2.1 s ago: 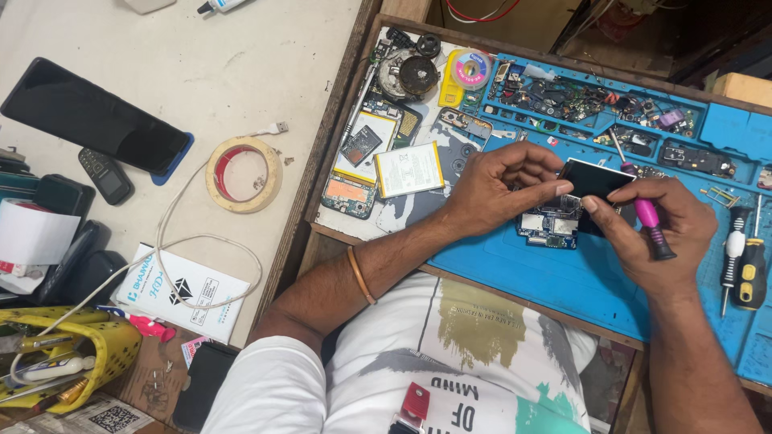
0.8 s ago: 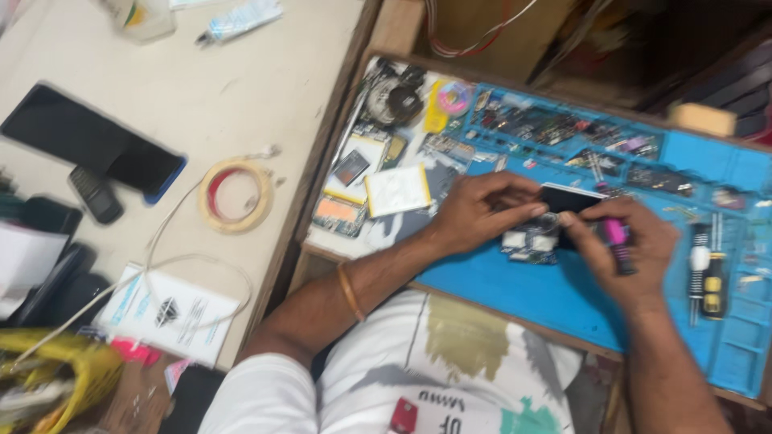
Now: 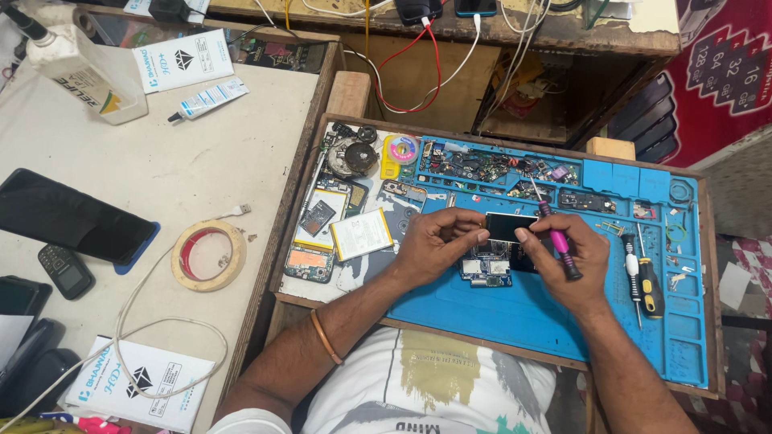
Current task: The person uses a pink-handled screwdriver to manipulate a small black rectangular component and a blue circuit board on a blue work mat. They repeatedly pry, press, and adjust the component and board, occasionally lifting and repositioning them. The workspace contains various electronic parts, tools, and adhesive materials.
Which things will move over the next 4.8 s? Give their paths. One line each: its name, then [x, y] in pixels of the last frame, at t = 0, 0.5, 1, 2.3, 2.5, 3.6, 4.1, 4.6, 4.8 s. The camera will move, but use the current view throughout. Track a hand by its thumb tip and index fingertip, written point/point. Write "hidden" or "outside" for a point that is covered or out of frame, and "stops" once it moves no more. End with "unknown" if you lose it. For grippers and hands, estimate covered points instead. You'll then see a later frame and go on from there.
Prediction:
pink-handled screwdriver: [556, 235] [557, 237] [542, 233] [532, 246] [530, 247] [526, 254] [526, 252] [559, 234] [557, 234]
small black LCD panel with white back: [509, 228] [499, 223] [494, 235] [495, 243] [494, 244] [490, 250] [489, 251] [523, 229] [521, 229]
left hand: [482, 235]/[485, 222] [469, 220]/[474, 205] [475, 228]/[484, 219] [479, 238]/[476, 229] [480, 240]/[475, 233] [481, 241]/[477, 236] [481, 243]/[468, 241] [483, 242]/[476, 233] [482, 244]/[485, 226]
right hand: [521, 234]/[534, 228] [524, 240]/[535, 233] [510, 243]/[518, 221] [508, 246]/[512, 241] [505, 248]/[512, 242] [501, 255]/[507, 248] [500, 255]/[506, 247] [535, 232]/[536, 231] [536, 231]/[536, 232]

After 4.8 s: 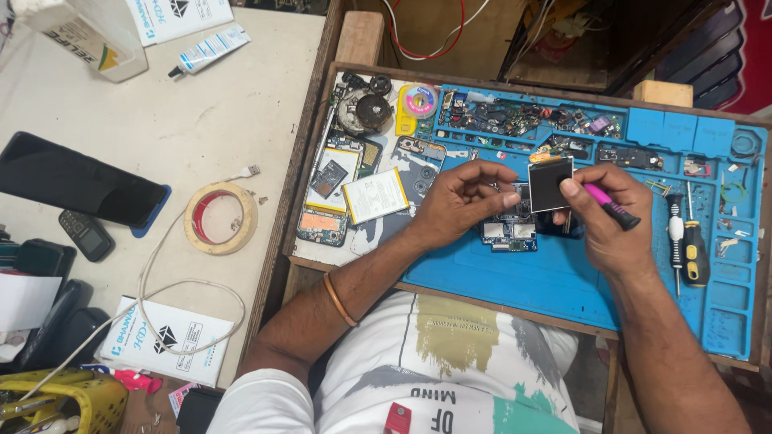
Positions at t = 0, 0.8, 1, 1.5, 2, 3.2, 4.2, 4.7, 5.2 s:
pink-handled screwdriver: [592, 189] [563, 205] [559, 209] [564, 205] [549, 210] [568, 197] [570, 197] [573, 198] [567, 193]
small black LCD panel with white back: [551, 184] [500, 210] [497, 195] [512, 177] [501, 183] [534, 174] [535, 172] [539, 171] [532, 167]
left hand: [506, 202]/[510, 182] [513, 210]/[523, 181] [509, 202]/[511, 157] [509, 200]/[495, 131] [510, 211]/[509, 142] unknown
right hand: [568, 186]/[568, 188] [540, 208]/[535, 196] [535, 215]/[533, 208] [540, 205]/[539, 201] [525, 215]/[525, 211] [544, 200]/[538, 199] [544, 197]/[540, 196] [547, 196]/[543, 196] [540, 193]/[536, 193]

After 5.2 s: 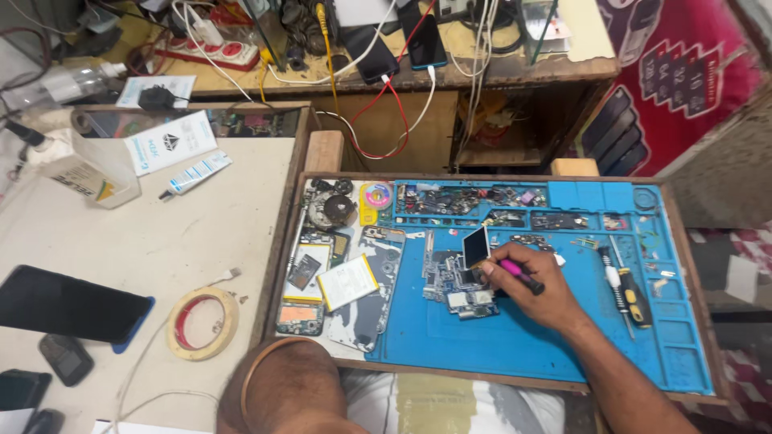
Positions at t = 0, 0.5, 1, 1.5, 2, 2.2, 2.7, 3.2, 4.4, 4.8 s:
pink-handled screwdriver: [508, 265] [501, 266] [507, 263] [501, 271] [498, 270] [499, 272] [494, 274] [494, 267] [503, 267] [501, 268]
small black LCD panel with white back: [475, 247] [469, 249] [474, 237] [462, 242] [456, 246] [456, 250] [452, 257] [452, 252] [462, 254] [459, 255]
left hand: outside outside [457, 322]/[442, 296] [461, 266]/[457, 257] [458, 270]/[449, 255] [461, 275]/[453, 255] [461, 276]/[456, 256] [461, 273]/[454, 251] [461, 274]/[466, 265] [460, 273]/[465, 263]
right hand: [486, 268]/[484, 268] [483, 270]/[480, 270] [490, 266]/[486, 262] [483, 274]/[478, 270] [478, 275]/[475, 270] [478, 276]/[475, 271] [473, 279]/[473, 274] [476, 275]/[473, 266] [483, 272]/[480, 266] [482, 273]/[479, 268]

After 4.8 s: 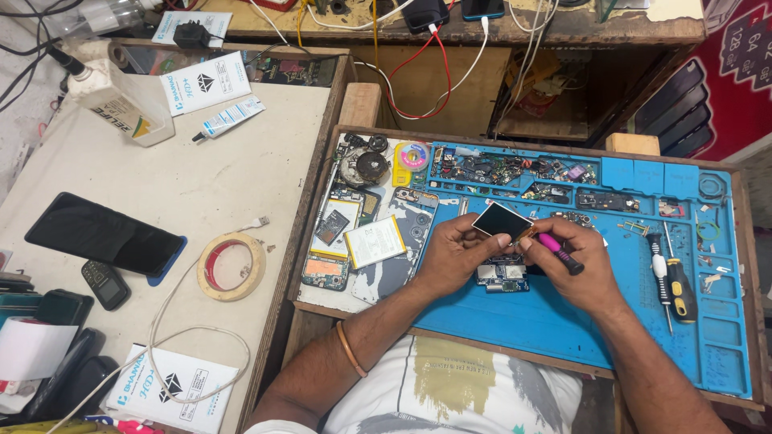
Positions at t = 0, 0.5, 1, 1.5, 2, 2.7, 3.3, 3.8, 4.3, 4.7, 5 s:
pink-handled screwdriver: [546, 240] [547, 240] [554, 239] [544, 242] [551, 241] [537, 255] [544, 244] [546, 248] [547, 251] [550, 246] [554, 240]
small black LCD panel with white back: [502, 222] [500, 223] [504, 228] [483, 208] [487, 212] [500, 226] [504, 214] [514, 212] stops
left hand: [501, 241]/[507, 231] [504, 241]/[506, 227] [507, 248]/[509, 231] [490, 226]/[488, 208] [488, 227]/[490, 204] [503, 240]/[505, 217] [508, 249]/[508, 237] stops
right hand: [525, 244]/[522, 237] [526, 243]/[524, 232] [532, 241]/[529, 235] [522, 245]/[519, 233] [523, 240]/[530, 224] [512, 257]/[515, 244] [520, 248]/[519, 234] stops

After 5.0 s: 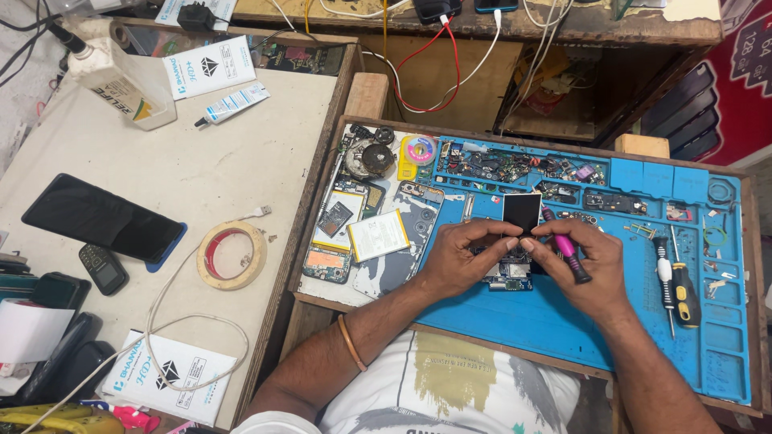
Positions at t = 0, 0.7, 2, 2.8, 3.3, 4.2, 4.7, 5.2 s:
pink-handled screwdriver: [562, 241] [567, 234] [550, 261] [555, 263] [557, 271] [554, 269] [552, 272] [564, 255]
small black LCD panel with white back: [522, 212] [513, 204] [478, 192] [478, 192] [482, 196] [483, 198] [485, 200] [508, 216]
left hand: [510, 245]/[516, 232] [499, 231]/[511, 218] [489, 223]/[487, 213] [486, 220]/[486, 210] [488, 226]/[488, 215] [488, 223]/[486, 211] [487, 223]/[486, 212] [501, 244]/[508, 227]
right hand: [528, 246]/[534, 233] [540, 242]/[544, 223] [539, 258]/[526, 234] [539, 259]/[533, 241] [540, 260]/[533, 247] [536, 259]/[531, 243] [534, 262]/[527, 248] [538, 249]/[547, 235]

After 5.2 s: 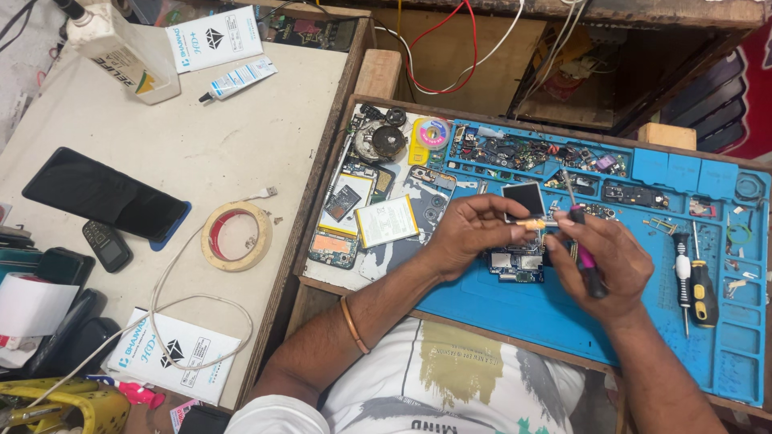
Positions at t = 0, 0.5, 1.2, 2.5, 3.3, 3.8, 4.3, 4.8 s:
pink-handled screwdriver: [583, 245] [582, 239] [575, 253] [560, 263] [566, 240] [565, 240] [564, 237] [577, 240]
small black LCD panel with white back: [523, 201] [522, 250] [499, 238] [498, 233] [507, 237] [516, 230] [521, 225] [548, 200]
left hand: [514, 230]/[522, 213] [525, 239]/[530, 233] [505, 216]/[505, 216] [502, 210]/[502, 210] [511, 218]/[514, 212] [528, 239]/[529, 229] [528, 238]/[529, 228] [519, 222]/[515, 194]
right hand: [554, 237]/[566, 223] [551, 240]/[560, 223] [553, 246]/[548, 232] [540, 251]/[538, 244] [541, 237]/[545, 220] [542, 235]/[544, 226] [540, 235]/[539, 226] [545, 235]/[555, 225]

